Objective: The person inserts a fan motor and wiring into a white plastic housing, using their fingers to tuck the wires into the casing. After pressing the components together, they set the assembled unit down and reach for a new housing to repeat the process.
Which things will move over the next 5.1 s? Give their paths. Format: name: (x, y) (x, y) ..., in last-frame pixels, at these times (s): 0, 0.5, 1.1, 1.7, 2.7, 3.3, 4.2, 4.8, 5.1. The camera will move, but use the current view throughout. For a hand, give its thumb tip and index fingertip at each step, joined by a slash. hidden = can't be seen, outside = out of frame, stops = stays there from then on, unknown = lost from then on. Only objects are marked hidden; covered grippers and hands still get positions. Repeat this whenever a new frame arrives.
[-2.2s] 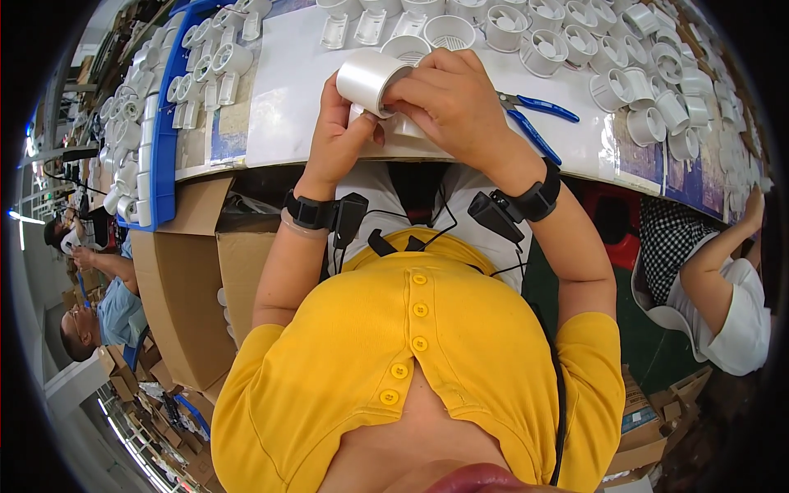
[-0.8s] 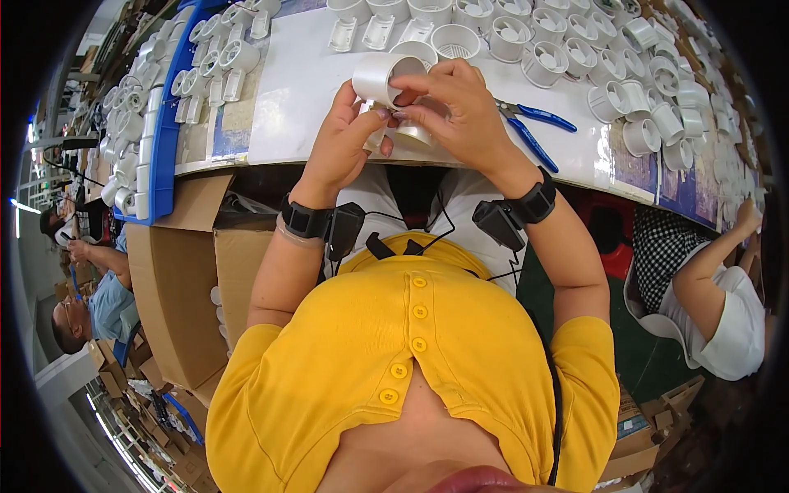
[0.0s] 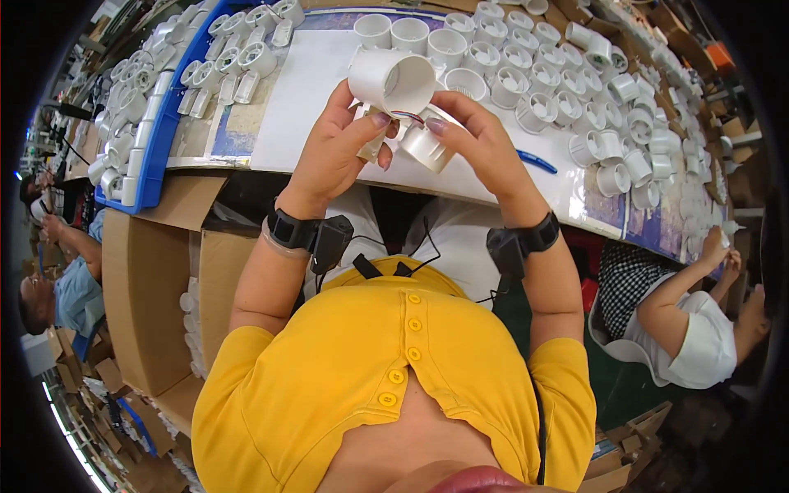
white plastic fan housing: (387, 84) (386, 103) (381, 141) (375, 135) (366, 113) (363, 117) (361, 115) stops
white fan motor with wires: (428, 141) (417, 87) (401, 110) (400, 103) (394, 90) (385, 91) (387, 87) (379, 90) (386, 89)
left hand: (381, 113)/(384, 76) (383, 115)/(400, 105) (377, 129)/(396, 139) (370, 123)/(392, 128) (354, 118)/(346, 107) (352, 115)/(346, 103) (351, 113)/(341, 106) (347, 116)/(336, 112) (347, 118)/(334, 115)
right hand: (433, 134)/(432, 91) (420, 109)/(383, 54) (418, 122)/(368, 94) (413, 142)/(365, 102) (396, 124)/(366, 82) (390, 123)/(355, 82) (392, 114)/(365, 79) (392, 119)/(354, 71) (403, 125)/(361, 72)

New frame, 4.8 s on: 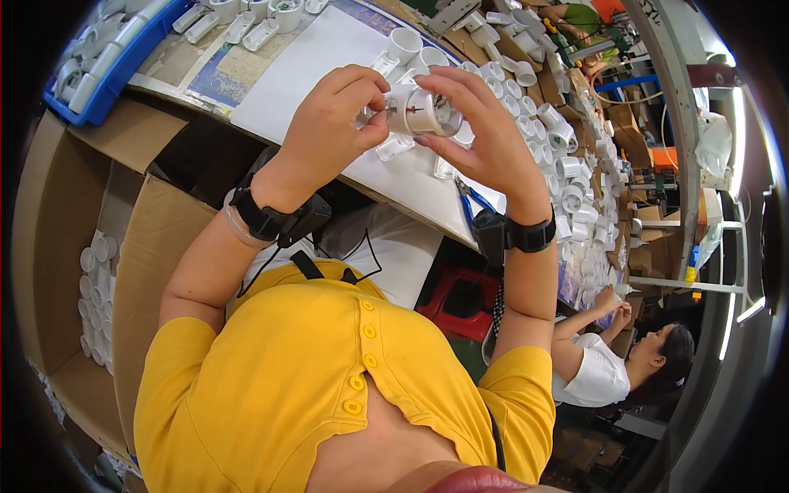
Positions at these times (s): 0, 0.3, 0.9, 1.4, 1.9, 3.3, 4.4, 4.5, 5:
white plastic fan housing: (397, 118) (397, 118) (402, 126) (438, 153) (415, 146) (398, 111) (393, 130) (389, 129) (401, 134)
white fan motor with wires: (432, 111) (431, 111) (433, 125) (474, 145) hidden (410, 92) (410, 103) (405, 101) (413, 106)
left hand: (380, 116)/(377, 109) (379, 117)/(374, 110) (387, 132)/(378, 123) (409, 95)/(408, 91) (421, 104)/(431, 119) (421, 111)/(406, 71) (403, 90)/(406, 83) (399, 95)/(401, 86) (406, 117)/(405, 92)
right hand: (424, 138)/(424, 85) (426, 146)/(421, 87) (411, 151)/(425, 88) (438, 174)/(449, 104) (452, 124)/(427, 98) (422, 142)/(435, 133) (426, 144)/(421, 142) (419, 142)/(420, 142) (436, 127)/(419, 139)

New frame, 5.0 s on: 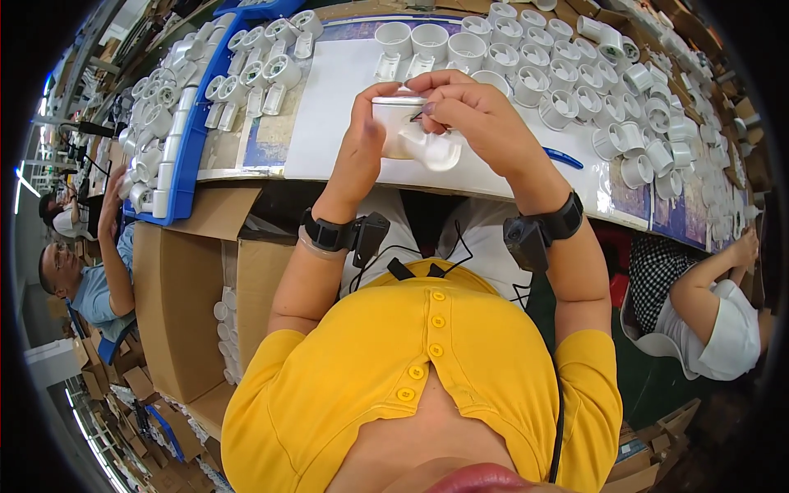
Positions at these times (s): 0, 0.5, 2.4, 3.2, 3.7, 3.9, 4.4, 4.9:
white plastic fan housing: (404, 131) (407, 138) (419, 146) (422, 142) (432, 147) stops
left hand: (394, 115)/(394, 88) (419, 163)/(402, 100) (443, 178)/(423, 103) (457, 174)/(426, 103) (458, 164)/(422, 105) (451, 162)/(420, 109) stops
right hand: (430, 107)/(423, 126) (437, 111)/(432, 134) (438, 137)/(427, 125) (451, 107)/(434, 112) (457, 91)/(439, 110) (455, 90)/(438, 112) (455, 114)/(437, 111) (432, 120)/(431, 117)

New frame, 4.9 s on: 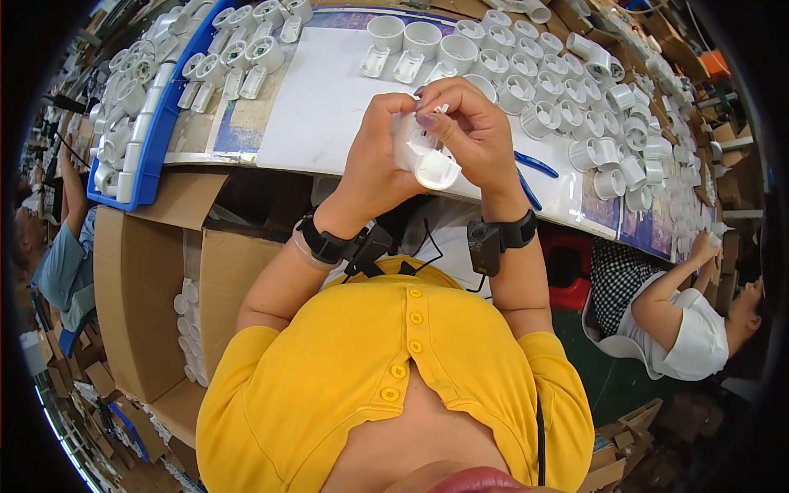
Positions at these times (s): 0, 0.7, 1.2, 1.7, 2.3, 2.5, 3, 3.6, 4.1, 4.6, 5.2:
white plastic fan housing: (422, 148) (403, 132) (408, 108) (405, 106) (408, 94) (401, 88) (390, 100) (396, 103) (394, 101) (438, 138) (353, 131)
white fan motor with wires: hidden hidden hidden hidden hidden hidden hidden hidden hidden (429, 113) (342, 114)
left hand: (437, 159)/(413, 105) (438, 139)/(401, 83) (412, 107)/(406, 68) (429, 100)/(415, 54) (399, 75)/(393, 48) (412, 83)/(386, 49) (340, 69)/(367, 52) (361, 86)/(380, 64) (361, 79)/(377, 68) (431, 164)/(400, 96) (343, 157)/(328, 121)
right hand: (424, 120)/(423, 117) (439, 112)/(431, 87) (416, 120)/(419, 81) (456, 86)/(434, 59) (506, 81)/(497, 48) (421, 123)/(452, 50) (389, 150)/(417, 68) (400, 128)/(412, 66) (403, 106)/(407, 67) (447, 116)/(432, 95) (402, 136)/(400, 91)

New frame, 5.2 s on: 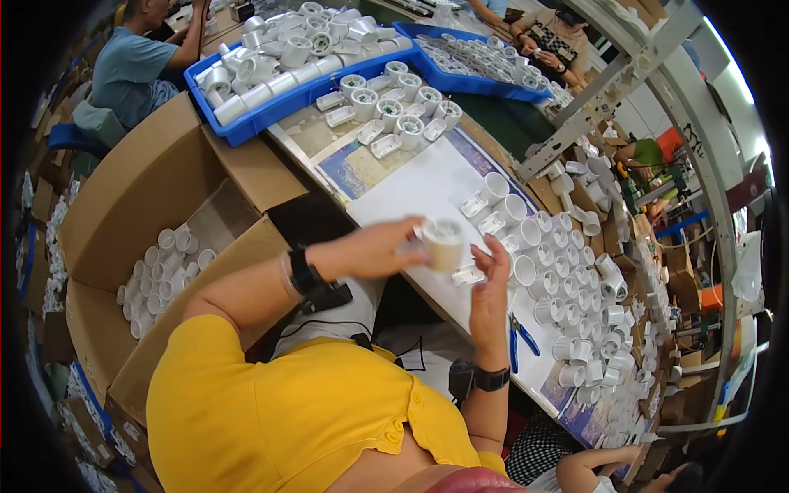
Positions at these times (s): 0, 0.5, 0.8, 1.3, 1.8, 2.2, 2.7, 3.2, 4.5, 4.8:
white plastic fan housing: (440, 245) (302, 122) (308, 115) (306, 105) (313, 108) stops
white fan motor with wires: (444, 229) (304, 112) (309, 106) (307, 97) (315, 99) stops
white plastic fan housing: (491, 190) (491, 190) (491, 190) (491, 190) (491, 190) (469, 173) (444, 196) (447, 201) (447, 217) (447, 217)
white plastic fan housing: (510, 211) (510, 211) (510, 211) (510, 211) (510, 211) (510, 211) (510, 211) (510, 211) hidden (493, 234)
white fan motor with wires: hidden hidden hidden hidden hidden (625, 327) (619, 312) (624, 273) (587, 277) (587, 277)
bunch of white fan motors: (561, 253) (561, 253) (561, 253) (561, 253) (561, 253) (561, 253) (561, 253) (561, 253) (549, 260) (543, 256)
left hand: (421, 257)/(423, 223) (303, 133)/(292, 126) (302, 127)/(292, 120) (299, 125)/(288, 100) (465, 196)/(461, 154) (454, 184)/(450, 153) (422, 211)/(424, 178) (429, 216)/(428, 183) (527, 264)/(552, 229) (525, 252)/(542, 221)
right hand: (480, 275)/(491, 243) (510, 311)/(505, 285) (505, 324)/(498, 298) (480, 331)/(483, 308) (477, 350)/(485, 333) (508, 390)/(515, 381) (601, 308)/(616, 302) (613, 271)/(628, 275) (544, 322)/(586, 291) (536, 317)/(576, 284)

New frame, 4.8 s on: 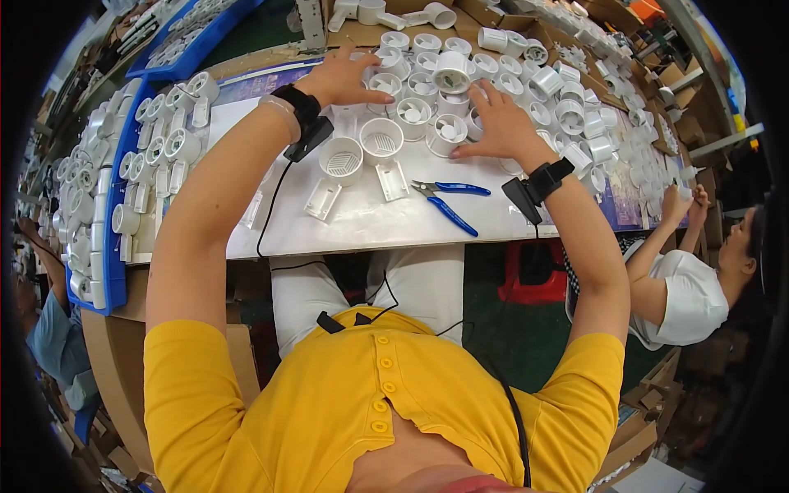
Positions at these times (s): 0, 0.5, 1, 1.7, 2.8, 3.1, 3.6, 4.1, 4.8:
white plastic fan housing: (345, 121) (320, 123) (291, 126) hidden (225, 125) stops
bunch of white fan motors: (419, 89) (381, 86) (332, 83) (329, 78) (318, 83) stops
bunch of white fan motors: (565, 113) (565, 113) (565, 113) (565, 113) (536, 122) (494, 106) (458, 95) (434, 91) (423, 88)
left hand: (385, 108)/(379, 63) (333, 95)/(330, 66) (292, 96)/(286, 71) (278, 98)/(268, 73) (525, 167)/(547, 153) (472, 157)/(497, 132) (447, 145)/(452, 106) (444, 126)/(437, 75) (442, 79)/(409, 53)
right hand: (458, 156)/(474, 87) (415, 141)/(410, 73) (371, 120)/(357, 72) (378, 92)/(372, 51) (574, 123)/(578, 124) (536, 100)/(547, 101) (487, 83)/(510, 81) (460, 67)/(504, 73) (445, 38)/(447, 36)

